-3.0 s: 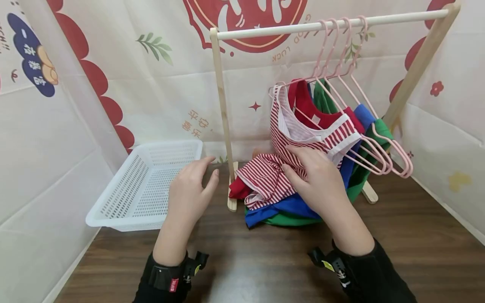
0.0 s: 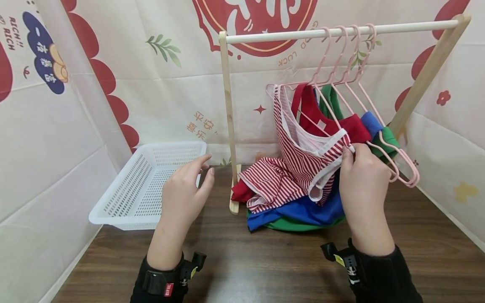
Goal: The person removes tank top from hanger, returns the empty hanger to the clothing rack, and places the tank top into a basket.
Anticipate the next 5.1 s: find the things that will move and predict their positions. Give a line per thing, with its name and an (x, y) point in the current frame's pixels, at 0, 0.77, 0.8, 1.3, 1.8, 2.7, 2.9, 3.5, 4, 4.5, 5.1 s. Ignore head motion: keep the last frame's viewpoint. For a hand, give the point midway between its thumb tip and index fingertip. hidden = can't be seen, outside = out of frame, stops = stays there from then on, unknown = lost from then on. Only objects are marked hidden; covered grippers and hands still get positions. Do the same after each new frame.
red and white striped tank top: (300, 160) (297, 158) (296, 158) (296, 158) (300, 159) (304, 164) (304, 164) (307, 169) (305, 177) (299, 184) (288, 184)
pink clothes hanger: (324, 109) (316, 106) (316, 106) (315, 101) (319, 102) (327, 109) (329, 110) (330, 112) (323, 120) (305, 133) (281, 149)
left hand: (219, 163) (218, 162) (218, 162) (218, 163) (216, 162) (211, 160) (209, 159) (204, 159) (199, 155) (204, 154) (212, 156)
right hand: (358, 147) (353, 145) (353, 145) (359, 143) (372, 143) (390, 145) (395, 146) (403, 149) (402, 153) (388, 156) (367, 160)

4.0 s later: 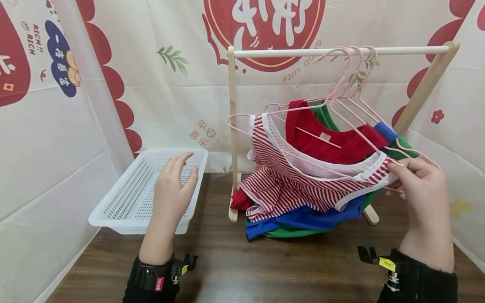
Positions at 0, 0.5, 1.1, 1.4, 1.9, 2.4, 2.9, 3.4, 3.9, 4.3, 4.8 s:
red and white striped tank top: (305, 185) (298, 191) (288, 191) (284, 190) (282, 189) (279, 188) (276, 188) stops
pink clothes hanger: (322, 131) (305, 142) (282, 157) (275, 158) (270, 159) (267, 158) (268, 158) (273, 163) (280, 167) (286, 169) (290, 172)
left hand: (203, 160) (207, 158) (215, 161) (219, 164) (222, 169) (218, 173) (214, 171) (217, 173) (222, 175) (225, 176) (229, 177)
right hand: (398, 165) (384, 167) (364, 171) (359, 171) (358, 172) (353, 171) (342, 168) (334, 169) (322, 168) (314, 168) (312, 167)

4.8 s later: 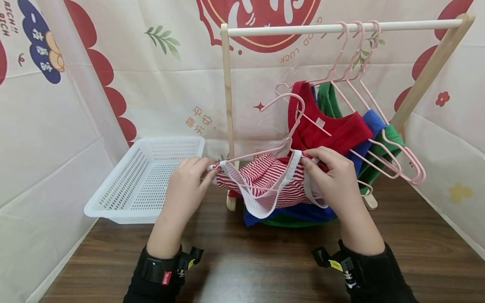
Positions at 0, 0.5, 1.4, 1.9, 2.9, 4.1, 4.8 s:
red and white striped tank top: (271, 180) (271, 181) (271, 182) (271, 182) (273, 181) (269, 189) (269, 192)
left hand: (224, 167) (235, 167) (234, 171) (229, 171) (220, 166) stops
right hand: (311, 156) (308, 159) (307, 160) (313, 157) (324, 152) (321, 153) (318, 151)

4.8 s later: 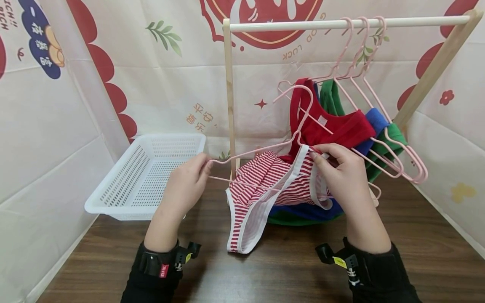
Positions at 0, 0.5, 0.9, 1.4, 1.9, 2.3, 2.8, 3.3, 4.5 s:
pink clothes hanger: (292, 156) (288, 153) (282, 150) (269, 146) (255, 142) (247, 139) (238, 136) (232, 134) (214, 121)
left hand: (220, 165) (210, 157) (201, 155) (187, 152) (176, 149) (168, 149) (160, 148) (156, 147) (141, 146)
right hand: (320, 150) (320, 151) (320, 152) (321, 153) (322, 152) (323, 152) (326, 150) (328, 149) (332, 152)

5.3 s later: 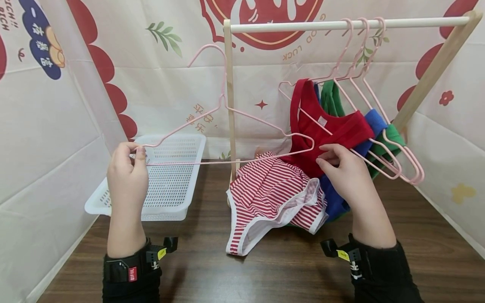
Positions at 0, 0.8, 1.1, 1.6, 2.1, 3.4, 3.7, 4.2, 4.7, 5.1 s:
pink clothes hanger: (223, 129) (239, 140) (238, 140) (242, 141) (255, 143) (304, 124) (312, 122) (302, 110) (294, 94) (283, 97)
left hand: (149, 147) (161, 150) (161, 150) (166, 149) (179, 146) (176, 150) (178, 151) (185, 152) (195, 155) (208, 159)
right hand: (327, 154) (313, 155) (312, 157) (321, 158) (340, 165) (395, 162) (405, 162) (366, 149) (347, 135) (336, 132)

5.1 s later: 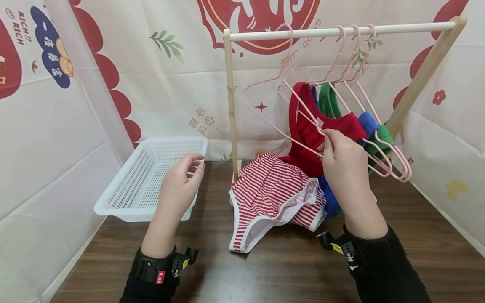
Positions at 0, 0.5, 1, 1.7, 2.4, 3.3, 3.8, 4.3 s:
left hand: (212, 161) (220, 168) (223, 170) (229, 175) (242, 189) (257, 235) (250, 239) (249, 214)
right hand: (332, 133) (326, 133) (317, 139) (316, 149) (308, 170) (300, 190) (299, 193) (303, 190)

